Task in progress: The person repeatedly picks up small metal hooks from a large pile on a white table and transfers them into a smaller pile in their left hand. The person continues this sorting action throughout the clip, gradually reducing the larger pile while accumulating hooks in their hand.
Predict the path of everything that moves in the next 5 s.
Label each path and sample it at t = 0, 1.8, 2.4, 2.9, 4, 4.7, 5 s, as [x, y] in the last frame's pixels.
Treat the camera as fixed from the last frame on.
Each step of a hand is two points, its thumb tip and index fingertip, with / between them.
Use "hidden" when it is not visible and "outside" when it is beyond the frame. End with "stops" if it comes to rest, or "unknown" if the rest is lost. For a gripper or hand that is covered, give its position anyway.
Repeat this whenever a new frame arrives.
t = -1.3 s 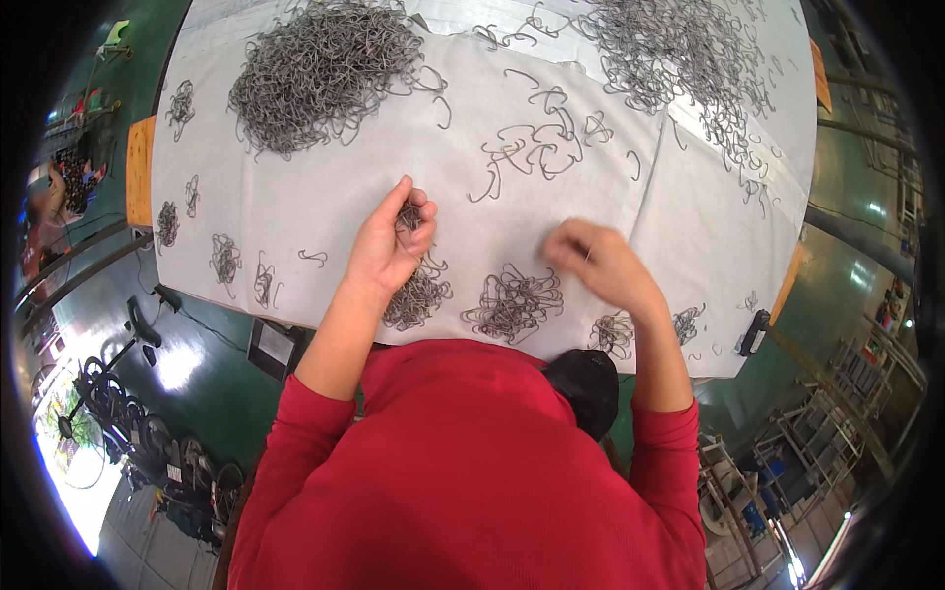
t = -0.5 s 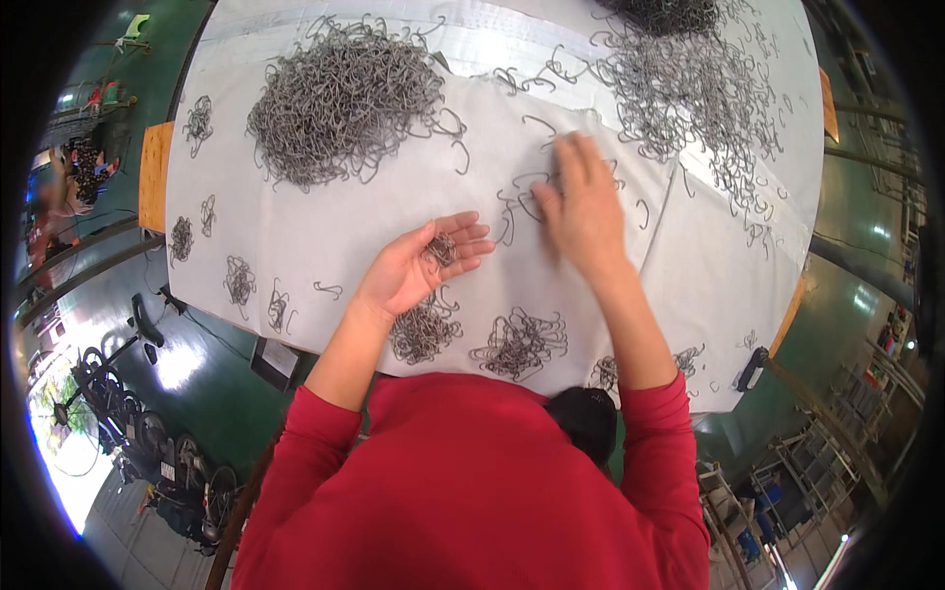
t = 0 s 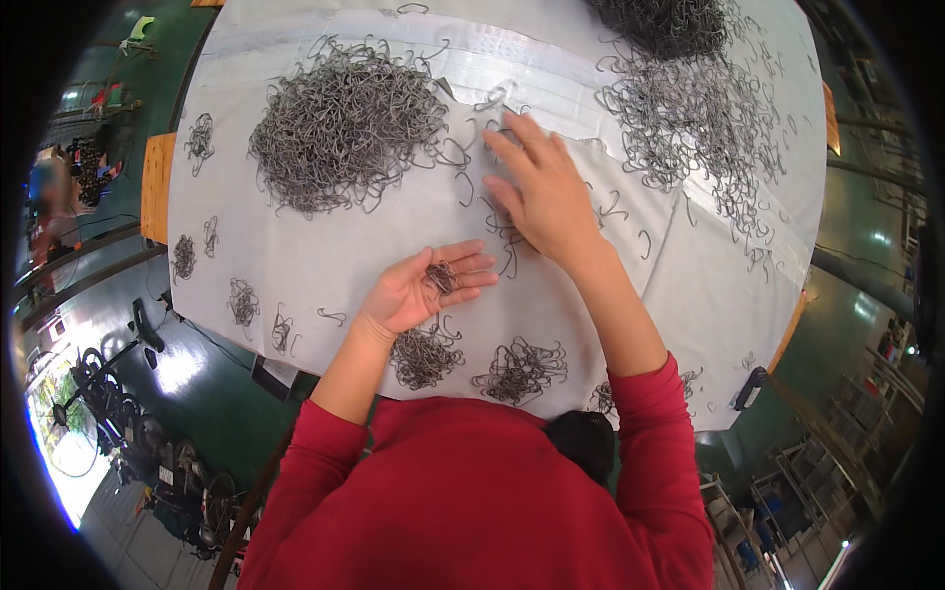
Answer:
small bunch of metal hooks: [440, 276] [446, 273] [440, 266] [434, 258] [432, 252] stops
loose cluster of metal hooks: [514, 224] [544, 206] stops
single metal hook: hidden [563, 136] [649, 252] [658, 384] hidden hidden hidden
left hand: [427, 245]/[478, 248] [433, 243]/[483, 248] [422, 232]/[475, 229] [418, 227]/[468, 224] [415, 226]/[465, 219] unknown
right hand: [499, 178]/[501, 130] [553, 141]/[563, 139] [657, 268]/[656, 254] [660, 389]/[661, 382] [570, 516]/[586, 480] [603, 404]/[600, 401] [610, 405]/[614, 402]

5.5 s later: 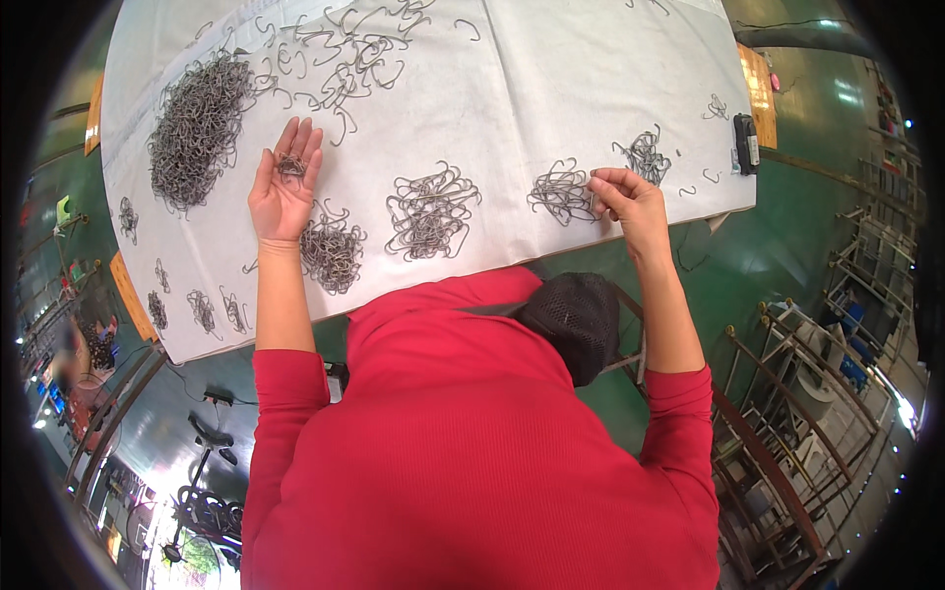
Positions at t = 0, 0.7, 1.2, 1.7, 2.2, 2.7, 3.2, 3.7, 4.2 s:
small bunch of metal hooks: hidden hidden hidden [296, 166] [309, 197] [289, 189] [301, 185] stops
loose cluster of metal hooks: [347, 62] [347, 62] [347, 62] [347, 62] [347, 62] [312, 76] [301, 71] [314, 83] [314, 83]
right hand: [594, 182]/[593, 177] [653, 157]/[653, 152] [605, 222]/[613, 215] [556, 232]/[537, 184] [426, 123]/[412, 87] [316, 117]/[298, 77] [314, 119]/[290, 94] [399, 20]/[404, 16] [448, 38]/[459, 38]

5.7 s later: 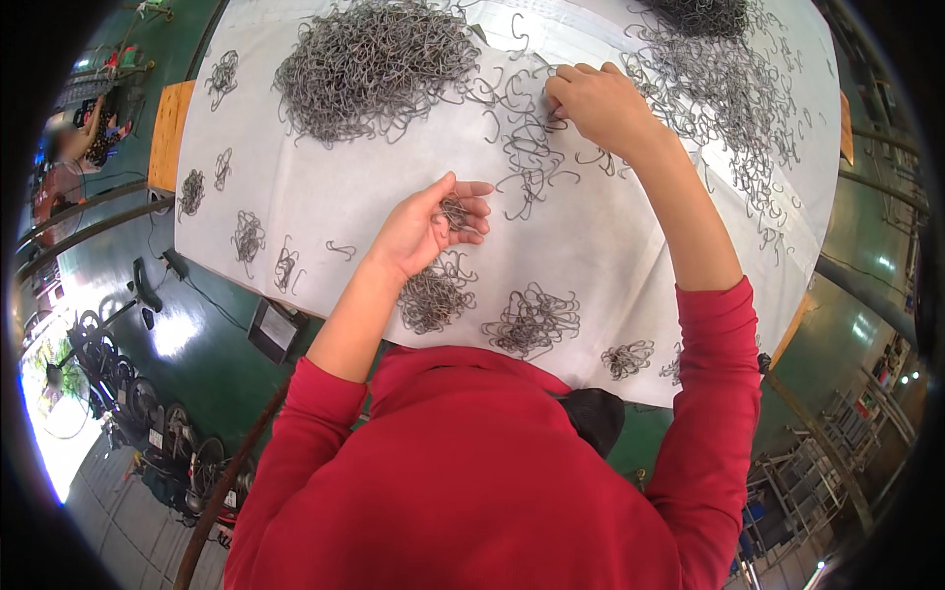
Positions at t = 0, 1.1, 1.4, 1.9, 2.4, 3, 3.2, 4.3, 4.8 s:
right hand: [562, 102]/[565, 99] [601, 136]/[602, 133] [577, 135]/[576, 124] [555, 118]/[546, 99] [570, 153]/[597, 117] [552, 157]/[569, 122] [622, 108]/[617, 72] [622, 231]/[665, 202] [598, 215]/[659, 186]

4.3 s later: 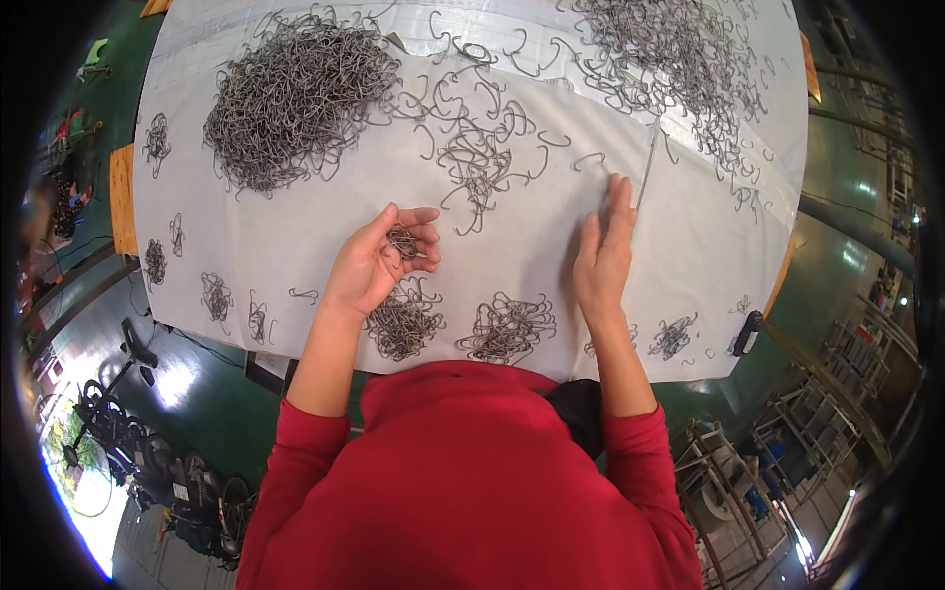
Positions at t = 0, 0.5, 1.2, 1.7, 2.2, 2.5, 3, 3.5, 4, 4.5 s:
small bunch of metal hooks: [402, 242] [405, 244] [404, 243] [408, 243] [407, 246] [469, 250] [383, 201] [393, 195] [391, 194] [379, 182]
loose cluster of metal hooks: [475, 145] [475, 145] [474, 142] [356, 92] hidden hidden hidden hidden hidden hidden
single metal hook: hidden hidden hidden hidden hidden hidden hidden [498, 108] [545, 128] [697, 319]
left hand: [387, 204]/[432, 217] [388, 205]/[434, 216] [389, 206]/[435, 217] [390, 208]/[435, 221] [402, 207]/[444, 219] [473, 214]/[499, 218] [375, 167]/[408, 157] [383, 160]/[419, 150] [381, 159]/[418, 151] [378, 153]/[410, 142]
right hand: [585, 220]/[627, 183] [555, 209]/[617, 167] [472, 189]/[557, 121] [337, 72]/[361, 16] [568, 86]/[590, 50] [571, 148]/[602, 105] [508, 174]/[529, 113] [514, 119]/[522, 115] [566, 136]/[566, 127] [704, 327]/[704, 322]

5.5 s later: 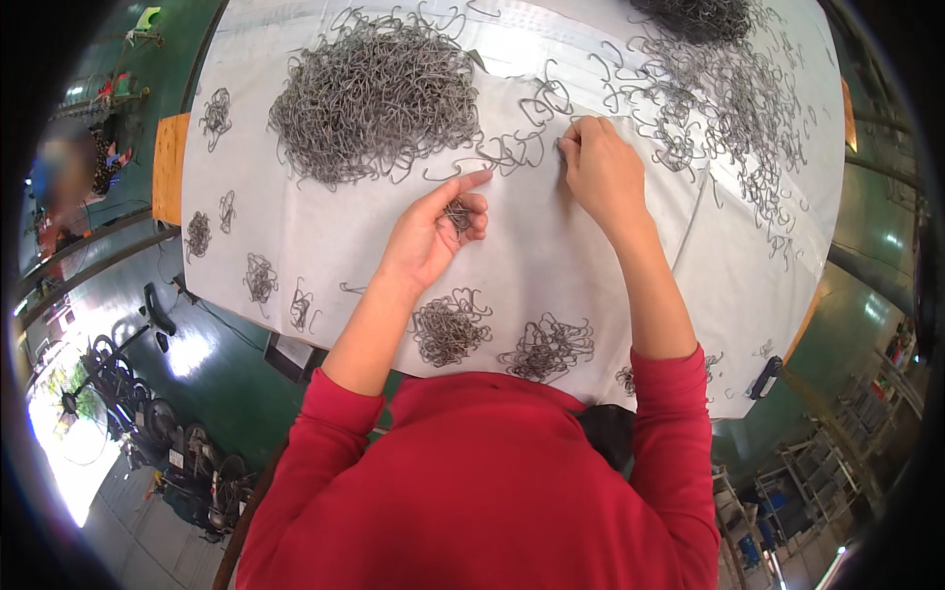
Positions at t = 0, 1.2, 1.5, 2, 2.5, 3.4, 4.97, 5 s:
small bunch of metal hooks: [458, 215] [452, 241] [454, 235] [473, 231] [475, 214] [502, 226] [471, 247] [469, 249]
left hand: [452, 180]/[487, 179] [442, 209]/[471, 205] [434, 205]/[465, 198] [462, 199]/[497, 190] [456, 183]/[486, 170] [489, 190]/[516, 183] [462, 212]/[497, 212] [462, 212]/[497, 211]
right hand: [563, 144]/[572, 144] [524, 190]/[517, 171] [497, 222]/[485, 229] [504, 238]/[498, 239] [528, 215]/[530, 201] [552, 216]/[575, 197] [663, 168]/[662, 162] [666, 170]/[665, 165]

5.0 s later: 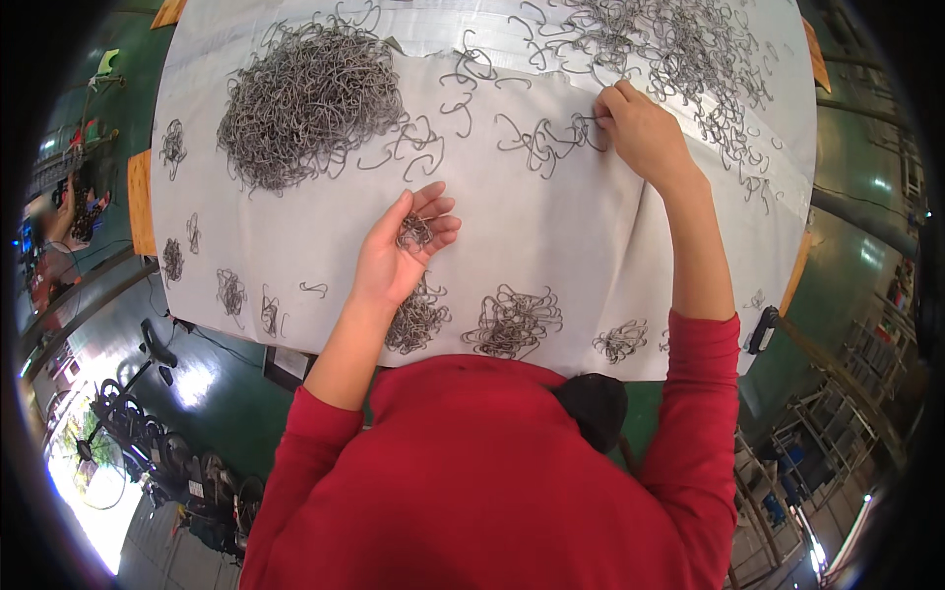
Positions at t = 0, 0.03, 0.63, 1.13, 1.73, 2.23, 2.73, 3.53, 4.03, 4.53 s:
single metal hook: [595, 115] [596, 116] [545, 303] hidden hidden hidden hidden hidden hidden hidden
single metal hook: hidden hidden hidden [530, 144] [540, 292] hidden hidden hidden hidden hidden
single metal hook: hidden hidden hidden hidden hidden [574, 130] [644, 337] hidden hidden hidden
right hand: [608, 119]/[606, 113] [611, 120]/[609, 115] [560, 302]/[554, 294] [536, 153]/[548, 155] [553, 274]/[552, 272] [589, 138]/[595, 134] [656, 341]/[655, 344] [606, 171]/[604, 165] [576, 182]/[579, 163] [585, 183]/[611, 149]

